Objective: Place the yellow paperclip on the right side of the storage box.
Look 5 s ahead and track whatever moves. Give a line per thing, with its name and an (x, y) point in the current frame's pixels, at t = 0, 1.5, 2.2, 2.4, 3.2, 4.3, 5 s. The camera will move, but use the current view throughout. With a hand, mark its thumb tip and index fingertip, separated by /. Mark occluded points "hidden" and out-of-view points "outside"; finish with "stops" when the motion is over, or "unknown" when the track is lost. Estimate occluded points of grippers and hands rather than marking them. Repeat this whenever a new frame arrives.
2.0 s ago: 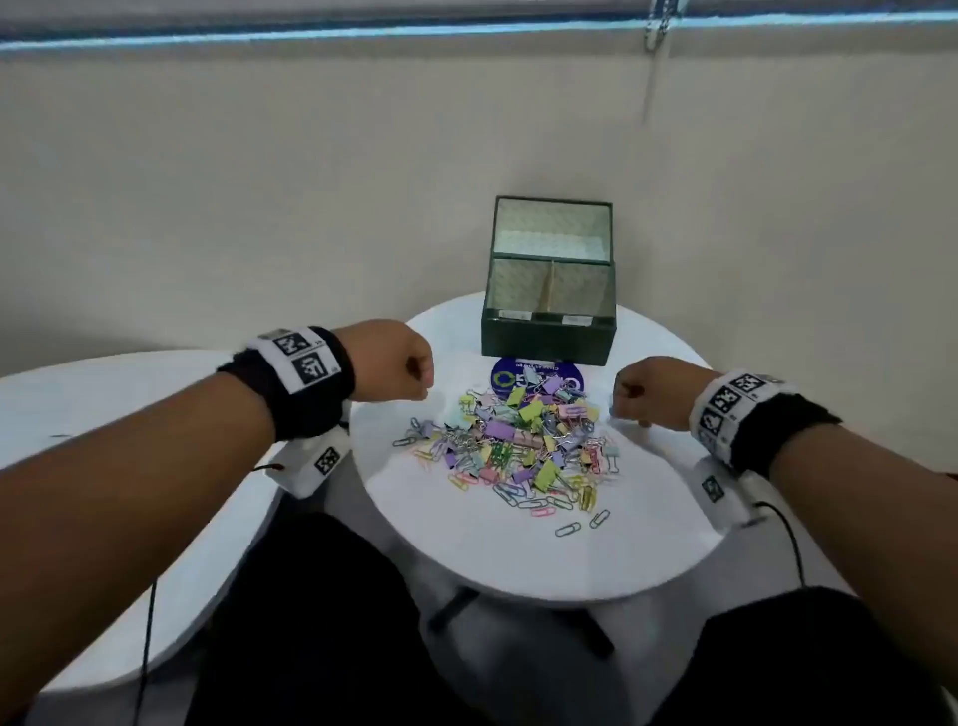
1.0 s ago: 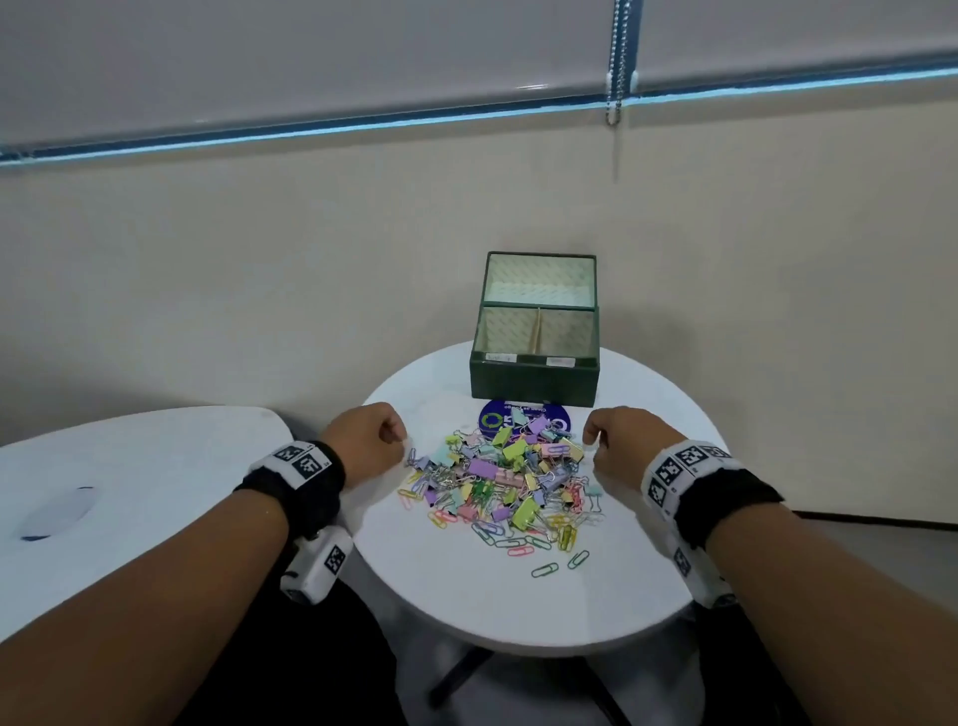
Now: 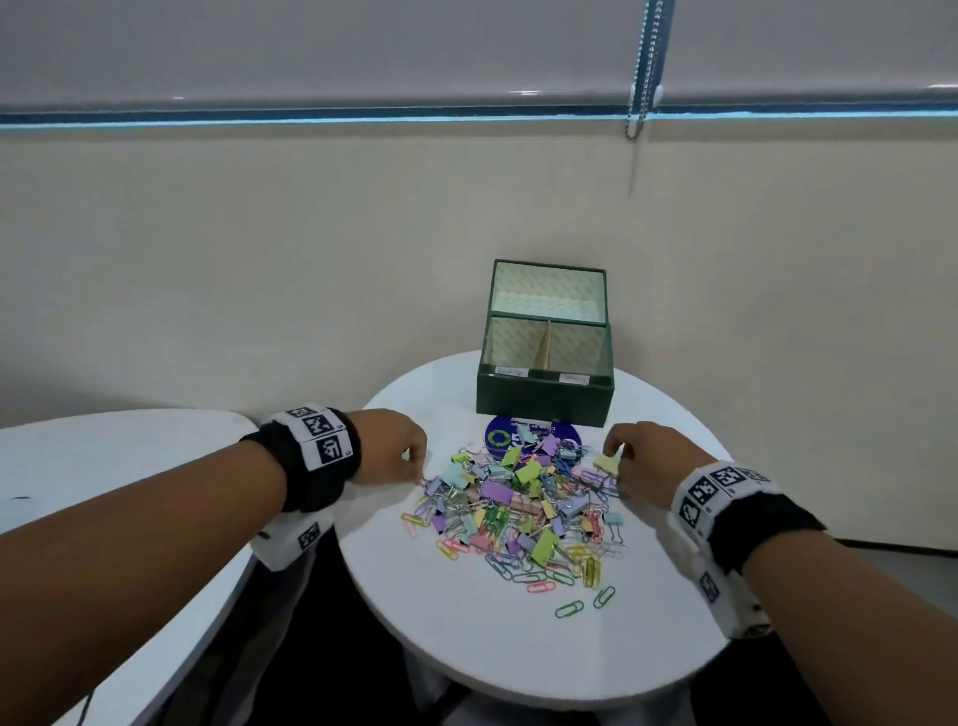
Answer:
yellow binder clip: (606, 464) (630, 486) stops
left hand: (423, 471)/(415, 475) (461, 417)/(465, 418) (504, 464)/(504, 459) (508, 488)/(507, 475) (510, 563)/(511, 529) (501, 462)/(526, 472) (493, 442)/(511, 445)
right hand: (631, 459)/(604, 452) (595, 433)/(595, 443) (581, 388)/(577, 392) (589, 475)/(591, 470) (596, 500)/(591, 513) (598, 504)/(599, 496) (578, 395)/(585, 401)

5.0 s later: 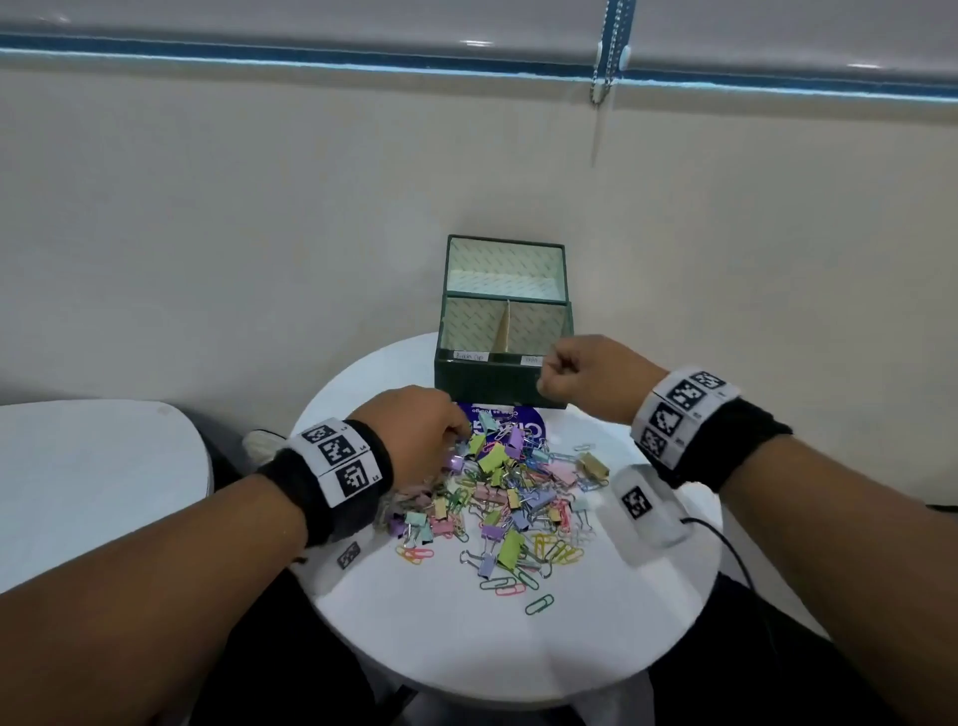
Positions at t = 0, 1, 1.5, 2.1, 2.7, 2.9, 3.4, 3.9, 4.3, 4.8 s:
left hand: (454, 433)/(473, 434) (477, 432)/(480, 431) (512, 592)/(543, 567) (511, 585)/(496, 576) (469, 477)/(497, 465) (490, 505)/(514, 502) (534, 571)/(520, 573) (531, 369)/(539, 368) (513, 317)/(533, 301) (400, 410)/(417, 413)
right hand: (542, 381)/(550, 387) (598, 480)/(604, 487) (557, 520)/(559, 509) (579, 492)/(586, 498) (561, 510)/(569, 506) (560, 497)/(568, 505) (551, 465)/(562, 471) (557, 331)/(553, 333) (585, 354)/(573, 353) (595, 435)/(584, 445)

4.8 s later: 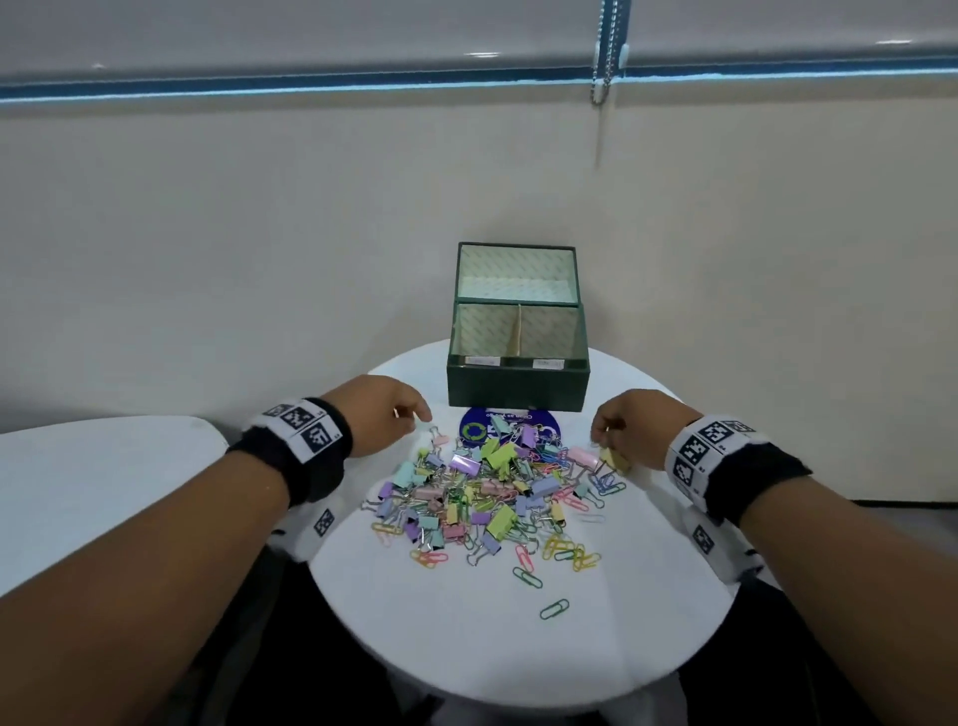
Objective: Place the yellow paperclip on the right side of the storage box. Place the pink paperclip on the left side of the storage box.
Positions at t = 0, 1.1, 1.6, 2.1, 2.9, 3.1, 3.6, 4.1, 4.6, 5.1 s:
left hand: (411, 417)/(428, 419) (466, 447)/(463, 439) (453, 507)/(464, 478) (467, 502)/(463, 483) (475, 501)/(482, 508) (474, 523)/(478, 506) (459, 515)/(463, 516) (460, 412)/(459, 413) (520, 312)/(527, 314) (444, 431)/(442, 434)
right hand: (609, 436)/(598, 447) (603, 476)/(598, 466) (588, 437)/(603, 450) (612, 418)/(617, 426) (585, 466)/(613, 473) (592, 465)/(608, 472) (597, 468)/(605, 474) (592, 437)/(604, 449) (563, 318)/(563, 330) (581, 389)/(575, 396)

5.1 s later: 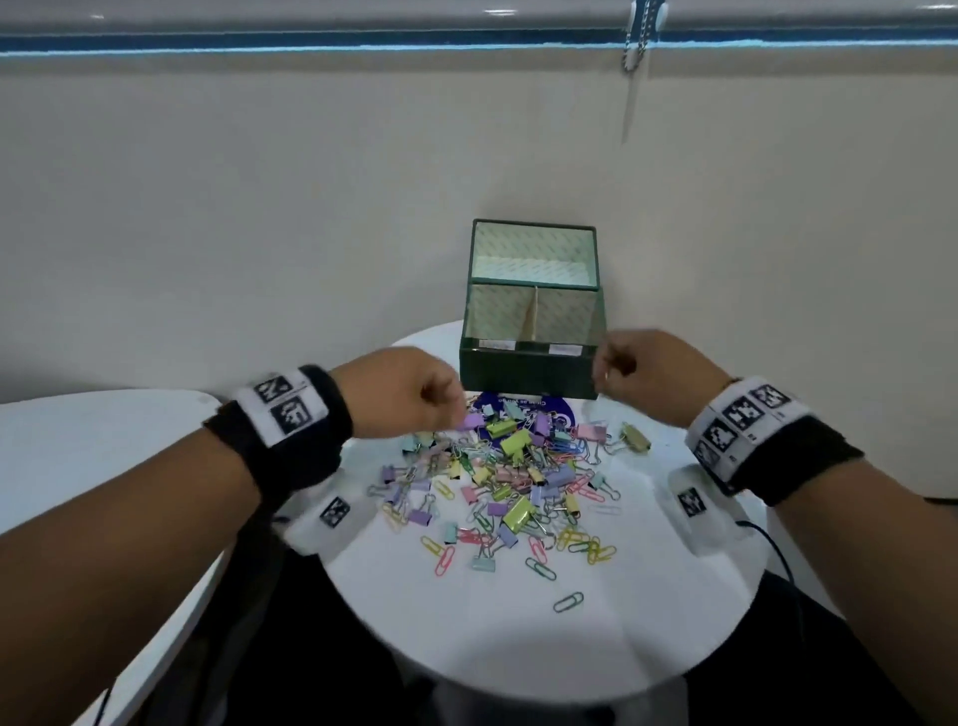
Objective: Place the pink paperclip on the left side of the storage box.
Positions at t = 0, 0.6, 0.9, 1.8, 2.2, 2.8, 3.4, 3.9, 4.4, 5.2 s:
left hand: (460, 417)/(457, 420) (392, 504)/(407, 501) (399, 489)/(399, 497) (400, 435)/(371, 455) (419, 478)/(423, 479) (508, 345)/(497, 360) (530, 316)/(558, 285) (459, 551)/(438, 533) (436, 553)/(421, 555) (446, 547)/(435, 553)
right hand: (602, 378)/(596, 385) (586, 481)/(584, 474) (590, 486)/(590, 485) (598, 439)/(603, 448) (599, 427)/(603, 447) (598, 349)/(587, 353) (621, 411)/(608, 421) (590, 468)/(595, 480) (594, 437)/(582, 453) (608, 538)/(617, 547)

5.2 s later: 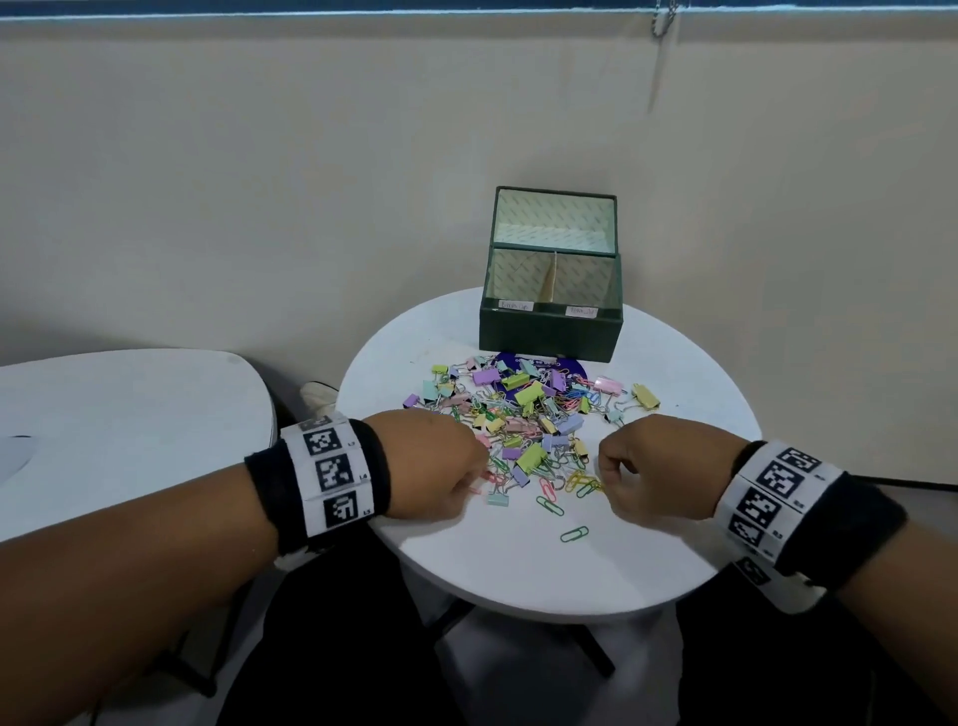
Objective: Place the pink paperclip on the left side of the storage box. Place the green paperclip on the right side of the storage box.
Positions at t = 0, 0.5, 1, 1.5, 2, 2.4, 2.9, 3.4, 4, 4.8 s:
left hand: (465, 480)/(454, 485) (545, 289)/(540, 300) (530, 291)/(536, 294) (450, 352)/(458, 359) (469, 350)/(481, 341) (493, 395)/(490, 390) (500, 385)/(491, 377) (495, 355)/(481, 367) (493, 348)/(481, 358) (573, 283)/(562, 290)
right hand: (614, 480)/(622, 488) (622, 291)/(626, 300) (605, 288)/(585, 278) (596, 386)/(590, 391) (598, 369)/(594, 373) (597, 360)/(563, 350) (606, 363)/(596, 363) (577, 397)/(575, 404) (575, 281)/(560, 265) (601, 380)/(579, 366)

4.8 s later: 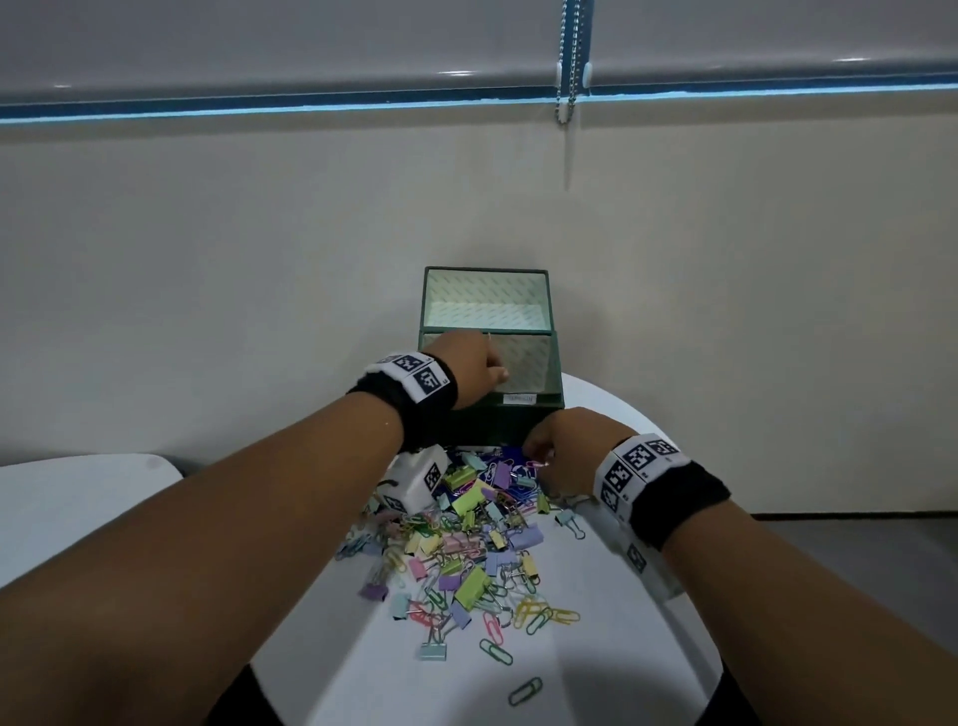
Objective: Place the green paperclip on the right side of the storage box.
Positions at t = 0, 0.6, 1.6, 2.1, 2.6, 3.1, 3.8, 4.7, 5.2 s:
green paperclip: hidden hidden (335, 485) (357, 476) (357, 476) hidden hidden hidden hidden
yellow paperclip: hidden hidden (331, 545) (394, 467) (448, 401) hidden hidden hidden hidden
left hand: (507, 369)/(498, 375) (357, 544)/(350, 536) (331, 518)/(353, 495) (351, 535)/(354, 530) (451, 399)/(445, 409) (487, 352)/(492, 335) (404, 465)/(418, 468) (418, 486)/(416, 499) (399, 478)/(409, 499)
right hand: (547, 473)/(523, 456) (539, 465)/(522, 474) (528, 480)/(522, 485) (528, 501)/(510, 497) (527, 487)/(528, 496) (522, 443)/(530, 447) (498, 363)/(512, 382) (528, 500)/(524, 506) (538, 421)/(526, 407)

